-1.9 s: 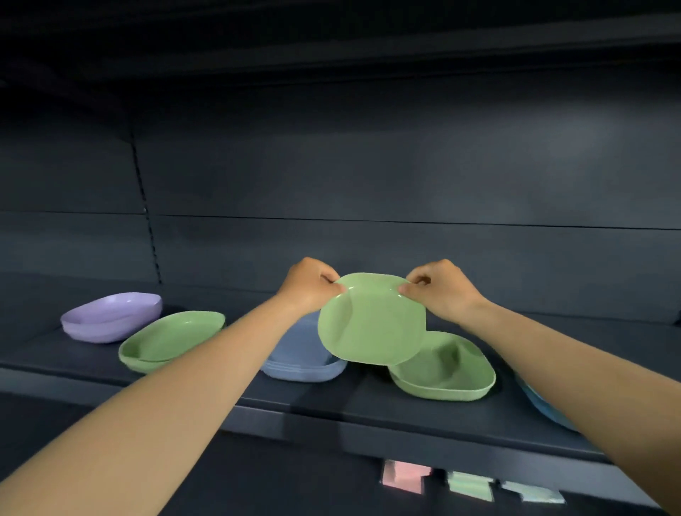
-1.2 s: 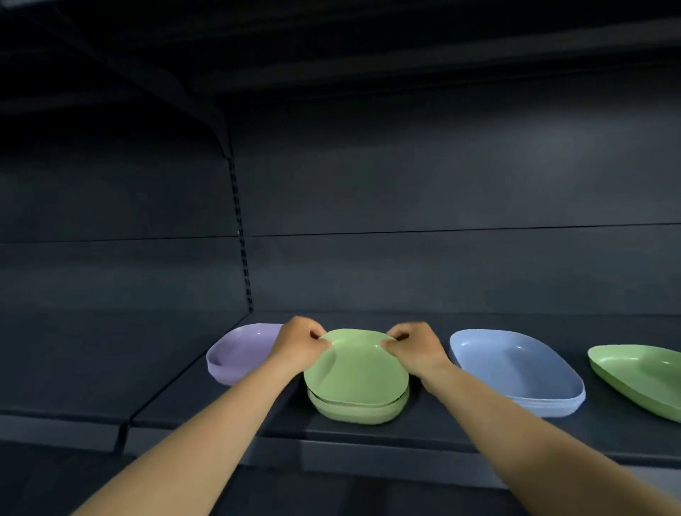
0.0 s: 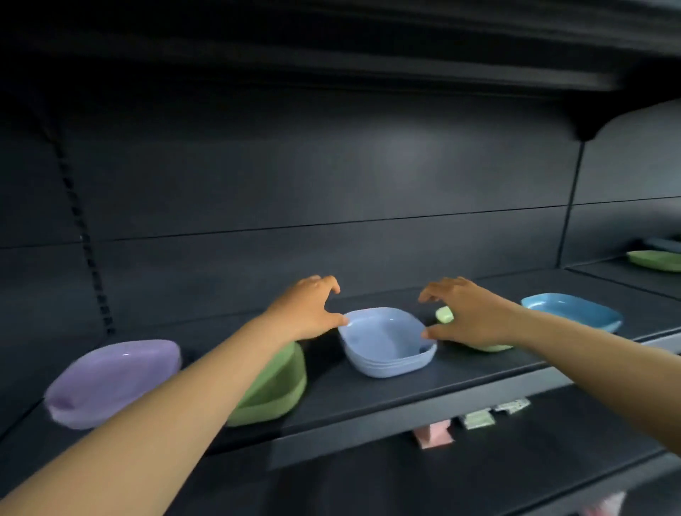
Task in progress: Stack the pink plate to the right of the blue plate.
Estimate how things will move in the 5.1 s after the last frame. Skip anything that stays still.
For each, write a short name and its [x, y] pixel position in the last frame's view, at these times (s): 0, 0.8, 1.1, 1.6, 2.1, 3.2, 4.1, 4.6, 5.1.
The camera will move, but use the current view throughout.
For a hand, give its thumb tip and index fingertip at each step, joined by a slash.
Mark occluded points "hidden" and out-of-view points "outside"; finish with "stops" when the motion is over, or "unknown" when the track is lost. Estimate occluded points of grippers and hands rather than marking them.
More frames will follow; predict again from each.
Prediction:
green square plate: hidden [666, 261] [666, 261] [666, 261] [648, 266] [644, 238] [512, 268] [402, 269] [447, 284]
green square plate: hidden outside outside outside outside outside [559, 273] [475, 314] [485, 328]
left hand: [348, 316]/[339, 289] outside outside outside/[668, 252] [657, 265]/[619, 254] [625, 236]/[626, 236] [482, 280]/[502, 286] [384, 275]/[375, 274] [426, 277]/[422, 275]
right hand: [418, 332]/[415, 300] outside outside outside outside outside/[679, 225] [551, 258]/[547, 256] [471, 298]/[469, 295] [496, 288]/[469, 280]

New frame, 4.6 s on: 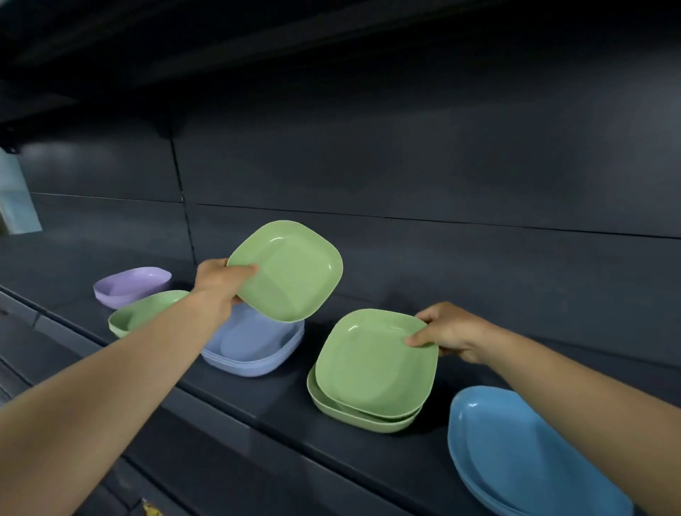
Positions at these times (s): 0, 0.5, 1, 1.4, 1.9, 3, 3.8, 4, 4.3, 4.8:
green square plate: [285, 270] [351, 308] [365, 375] [368, 377] [363, 374] stops
green square plate: [377, 363] [368, 386] hidden hidden hidden hidden hidden hidden hidden hidden
left hand: [256, 270]/[252, 266] [331, 291]/[331, 287] [369, 357]/[366, 337] [373, 366]/[372, 350] [416, 329]/[418, 310] unknown
right hand: [405, 344]/[402, 339] [410, 341]/[411, 319] [391, 380]/[393, 359] [392, 385]/[400, 359] [498, 357]/[531, 326] unknown

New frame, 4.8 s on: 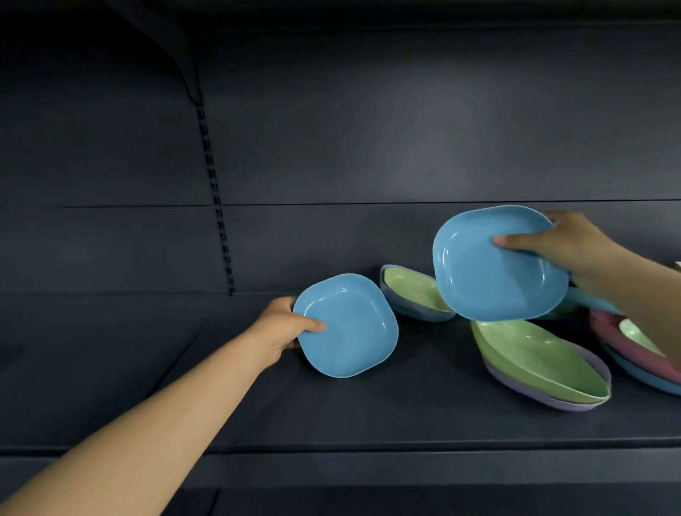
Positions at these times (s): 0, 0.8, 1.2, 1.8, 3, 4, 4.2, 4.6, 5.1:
blue square plate: [346, 326] outside outside outside hidden hidden hidden hidden hidden
blue square plate: [500, 263] outside outside [41, 313] outside outside stops
left hand: [325, 327]/[323, 309] outside outside outside outside [19, 315]/[35, 275] [142, 299]/[155, 262] [359, 277]/[345, 256] [404, 286]/[389, 275]
right hand: [491, 240]/[505, 235] outside outside/[15, 310] [55, 308]/[90, 310] outside [133, 361]/[196, 287] [290, 348]/[343, 288] [509, 349]/[519, 303] [494, 332]/[488, 313]

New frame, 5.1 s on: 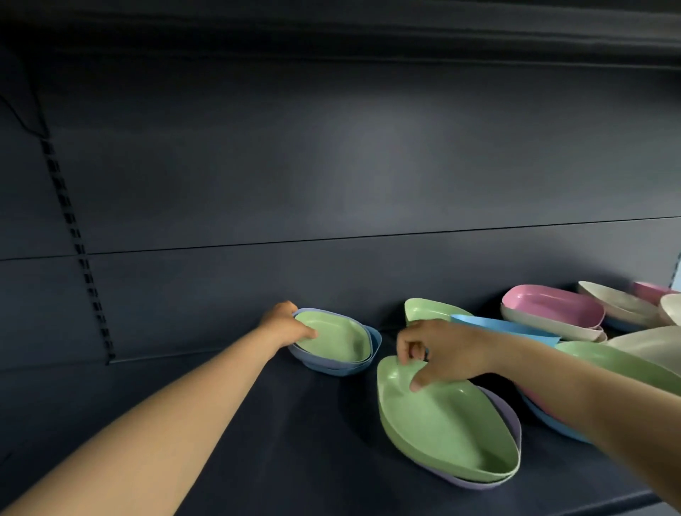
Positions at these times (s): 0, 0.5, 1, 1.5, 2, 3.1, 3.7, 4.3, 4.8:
small green square plate: [334, 336] [334, 337] [327, 333] [250, 294] outside outside outside outside outside
large green square plate: [447, 420] [447, 420] [441, 397] [362, 314] [29, 362] outside outside stops
left hand: [316, 336]/[301, 323] [300, 337]/[297, 328] [289, 311]/[289, 318] [210, 295]/[211, 291] outside outside outside outside outside
right hand: [407, 388]/[400, 365] [404, 370]/[411, 363] [411, 341]/[419, 339] [381, 274]/[372, 277] [62, 337]/[65, 333] outside outside outside outside

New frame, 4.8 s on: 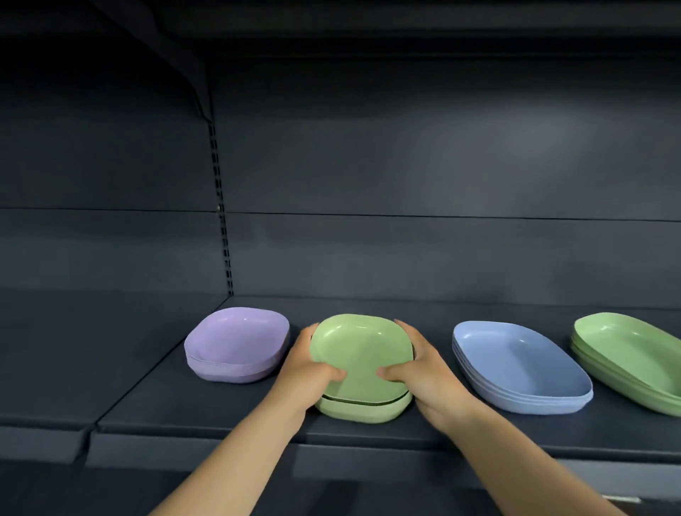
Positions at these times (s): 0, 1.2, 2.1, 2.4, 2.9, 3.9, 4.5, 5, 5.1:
left hand: [342, 374]/[334, 328] [560, 341]/[544, 293] outside outside outside outside outside outside outside
right hand: [378, 379]/[383, 326] [654, 356]/[634, 282] outside outside outside outside outside outside outside

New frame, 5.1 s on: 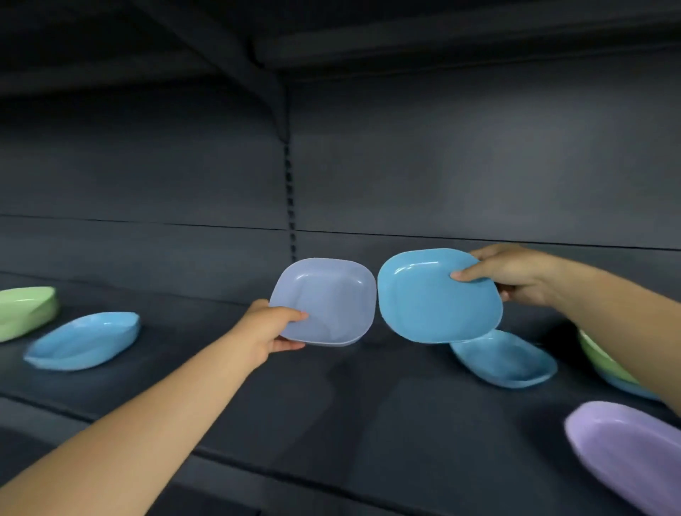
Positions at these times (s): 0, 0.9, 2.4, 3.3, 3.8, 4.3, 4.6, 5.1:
periwinkle square plate: [323, 301] outside outside outside outside hidden hidden hidden
blue square plate: [439, 296] [102, 322] hidden [81, 334] [81, 334] [81, 334] hidden hidden
left hand: [306, 315]/[299, 307] outside outside outside outside/[39, 273] [173, 389]/[223, 342] [329, 395]/[356, 349] [479, 350]/[452, 320]
right hand: [453, 277]/[445, 274] [126, 312]/[136, 308] outside outside outside/[45, 284] [142, 509]/[230, 406] outside/[450, 443] [606, 458]/[647, 385]

